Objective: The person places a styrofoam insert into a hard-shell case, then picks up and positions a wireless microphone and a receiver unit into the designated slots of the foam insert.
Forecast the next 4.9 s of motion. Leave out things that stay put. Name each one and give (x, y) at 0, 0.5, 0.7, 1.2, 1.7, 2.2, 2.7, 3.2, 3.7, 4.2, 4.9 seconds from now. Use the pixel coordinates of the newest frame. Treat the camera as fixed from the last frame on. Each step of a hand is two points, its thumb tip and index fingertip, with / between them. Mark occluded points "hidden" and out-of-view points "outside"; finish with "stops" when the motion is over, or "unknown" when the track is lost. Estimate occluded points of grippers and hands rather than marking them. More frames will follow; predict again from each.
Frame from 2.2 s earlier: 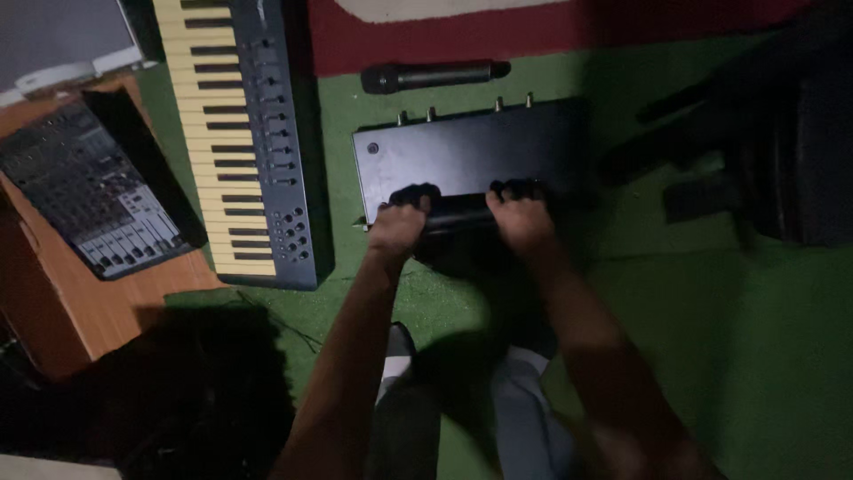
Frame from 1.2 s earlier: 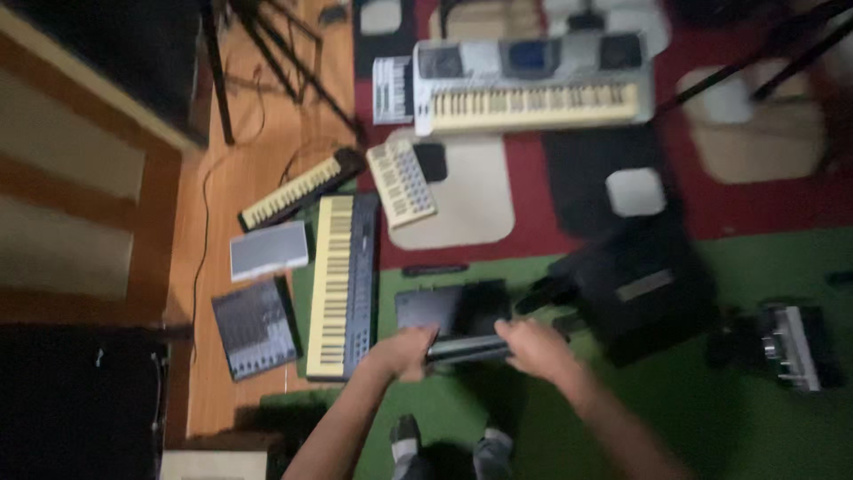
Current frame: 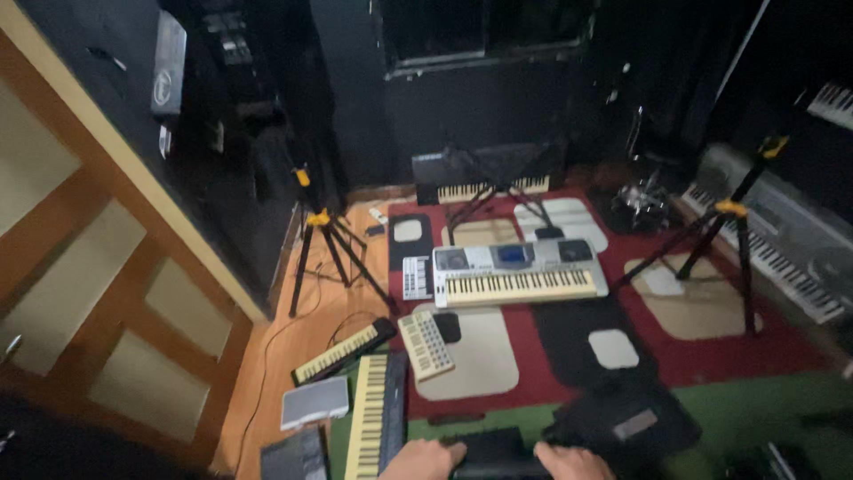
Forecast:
black wireless microphone: (493, 471) outside outside outside hidden hidden hidden hidden hidden hidden hidden
left hand: (446, 467)/(461, 453) outside outside outside outside unknown
right hand: (546, 472)/(545, 454) outside/(510, 459) outside/(490, 478) outside outside unknown

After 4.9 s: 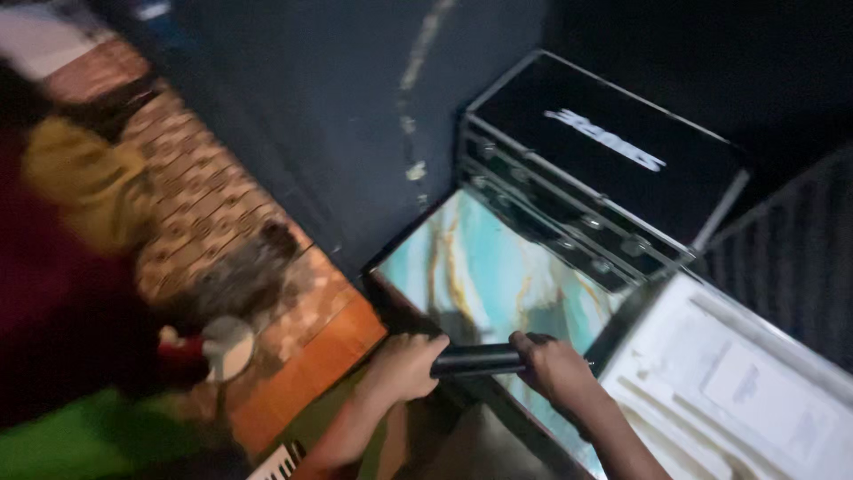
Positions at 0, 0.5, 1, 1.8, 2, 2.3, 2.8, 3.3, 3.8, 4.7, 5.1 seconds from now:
black wireless microphone: (476, 359) (508, 325) (506, 325) (523, 308) (524, 308) (526, 306) (531, 275) (531, 275) (531, 275) (531, 275) hidden
bundle of thin black antennas: (477, 372) (538, 282) (536, 287) (545, 275) (543, 278) (538, 282) (538, 282) (538, 282) (538, 282) hidden hidden
left hand: (432, 372)/(441, 348) (483, 292)/(497, 282) (490, 295)/(506, 283) (501, 304)/(527, 269) (503, 303)/(530, 267) (504, 302)/(532, 264) (521, 284)/(543, 241) (546, 265)/(569, 206) (569, 267)/(595, 210) outside outside
right hand: (524, 371)/(514, 346) (549, 338)/(556, 321) (546, 333)/(554, 316) (536, 337)/(573, 300) (536, 341)/(575, 302) (533, 344)/(579, 303) (533, 324)/(588, 287) (591, 310)/(657, 279) (621, 348)/(696, 329) outside outside

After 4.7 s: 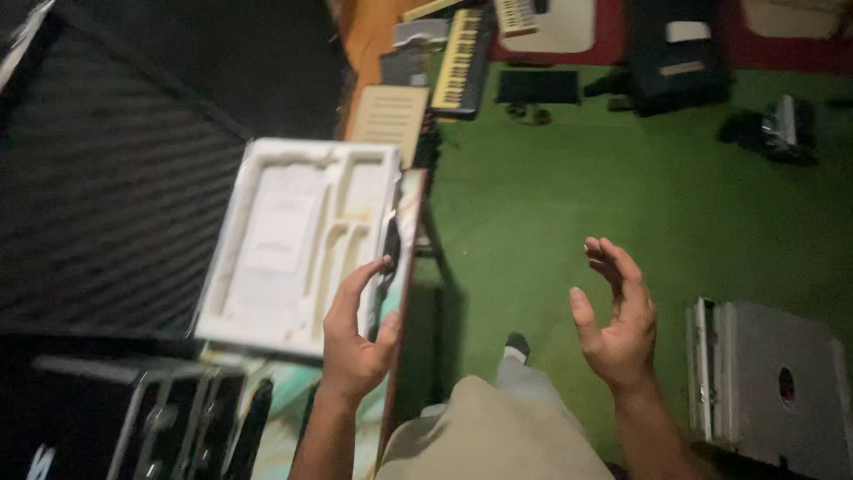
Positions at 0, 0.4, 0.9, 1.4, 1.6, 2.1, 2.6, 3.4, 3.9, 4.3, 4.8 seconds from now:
left hand: (393, 312)/(375, 261) (525, 211)/(513, 155) (585, 135)/(573, 84) (617, 68)/(606, 20) (607, 41)/outside outside outside outside outside outside outside
right hand: (575, 293)/(605, 245) (707, 219)/(745, 175) (748, 157)/(785, 113) (761, 93)/(793, 53) (749, 65)/(778, 25) outside outside outside outside outside outside

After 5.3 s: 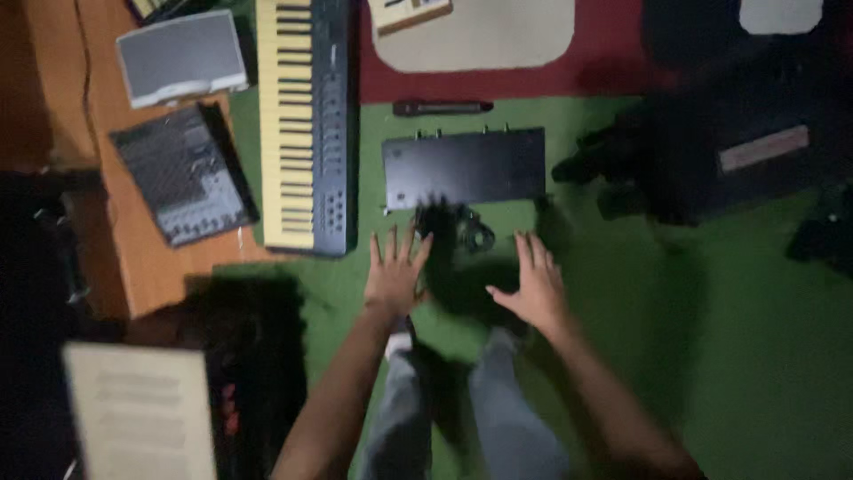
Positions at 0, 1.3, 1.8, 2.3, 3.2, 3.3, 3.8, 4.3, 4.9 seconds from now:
bundle of coiled black cables: (454, 228) (462, 227) (464, 226) (466, 221) (465, 285) (460, 279) (442, 209) (440, 194) (405, 225)
left hand: (426, 293)/(427, 235) (436, 233)/(451, 210) (444, 228)/(451, 197) (457, 237)/(446, 205) (455, 414)/(450, 353) (453, 427)/(445, 363) (434, 278)/(441, 245) (435, 242)/(441, 213) (426, 477)/(356, 441)
right hand: (492, 289)/(521, 231) (478, 250)/(479, 197) (474, 239)/(477, 208) (472, 233)/(471, 208) (478, 382)/(491, 336) (481, 385)/(502, 322) (477, 271)/(509, 218) (468, 246)/(498, 190) (459, 387)/(439, 303)

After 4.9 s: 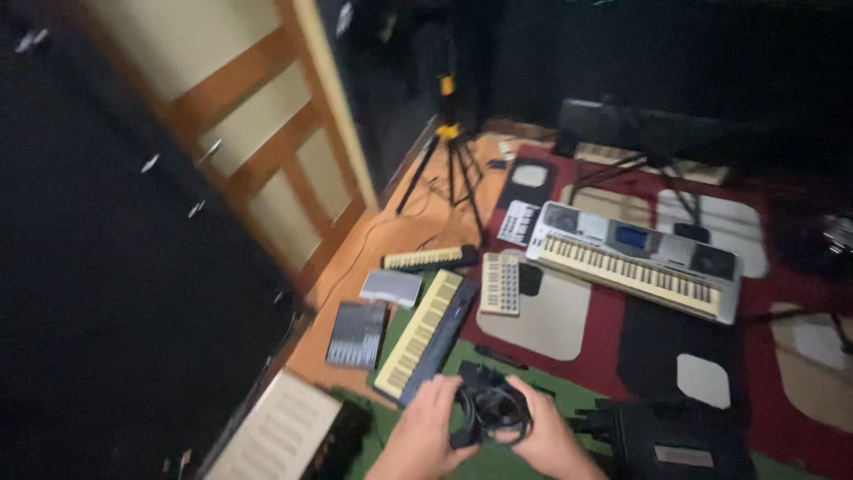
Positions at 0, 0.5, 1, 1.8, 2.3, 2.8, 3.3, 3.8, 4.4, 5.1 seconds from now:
bundle of coiled black cables: (489, 409) outside outside outside hidden hidden hidden outside outside outside
left hand: (468, 447)/(456, 385) outside outside unknown
right hand: (498, 437)/(503, 384) outside outside outside unknown

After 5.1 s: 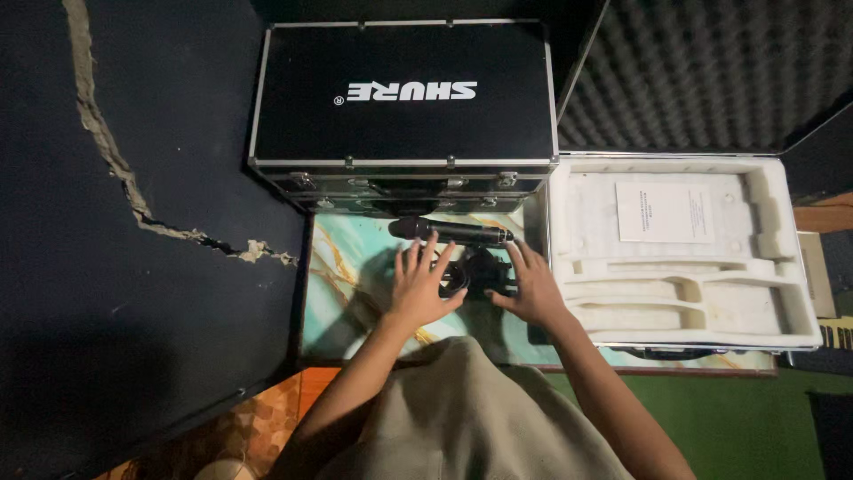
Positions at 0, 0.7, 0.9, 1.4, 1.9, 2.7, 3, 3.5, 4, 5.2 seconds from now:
left hand: (463, 293)/(451, 239) (437, 331)/(397, 245) (435, 345)/(402, 251) (545, 427)/(582, 348) outside outside outside outside outside outside
right hand: (490, 295)/(509, 240) (544, 325)/(584, 256) (543, 352)/(586, 289) outside outside outside outside outside outside outside

